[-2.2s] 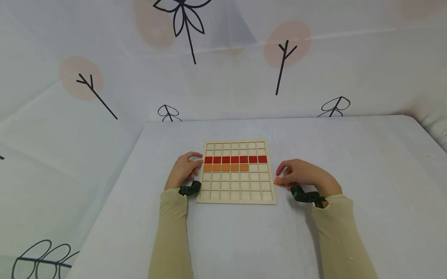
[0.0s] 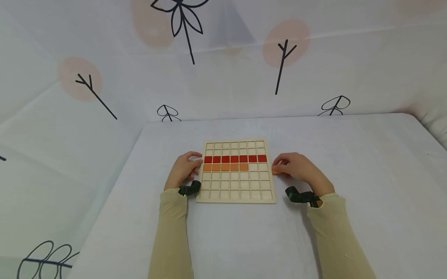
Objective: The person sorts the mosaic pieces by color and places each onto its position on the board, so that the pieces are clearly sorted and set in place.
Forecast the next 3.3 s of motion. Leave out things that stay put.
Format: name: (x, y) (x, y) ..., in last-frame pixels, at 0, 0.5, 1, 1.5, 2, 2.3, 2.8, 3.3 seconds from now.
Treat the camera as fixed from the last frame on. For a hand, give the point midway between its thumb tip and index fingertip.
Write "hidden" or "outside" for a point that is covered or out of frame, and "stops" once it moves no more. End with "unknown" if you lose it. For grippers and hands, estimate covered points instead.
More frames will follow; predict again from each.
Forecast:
small orange square mosaic tile: (276, 170) (273, 168) (268, 168) (261, 169) (258, 168) (256, 168) (254, 167) (252, 165)
right hand: (281, 169) (278, 165) (274, 164) (268, 164) (265, 164) (262, 167) stops

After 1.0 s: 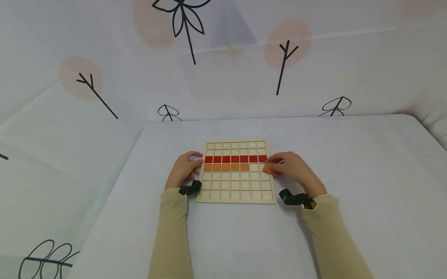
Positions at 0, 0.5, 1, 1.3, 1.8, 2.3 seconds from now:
small orange square mosaic tile: (268, 168) (262, 169) (258, 169) (256, 169) (255, 168) (253, 166)
right hand: (274, 165) (268, 164) (266, 164) (262, 168) stops

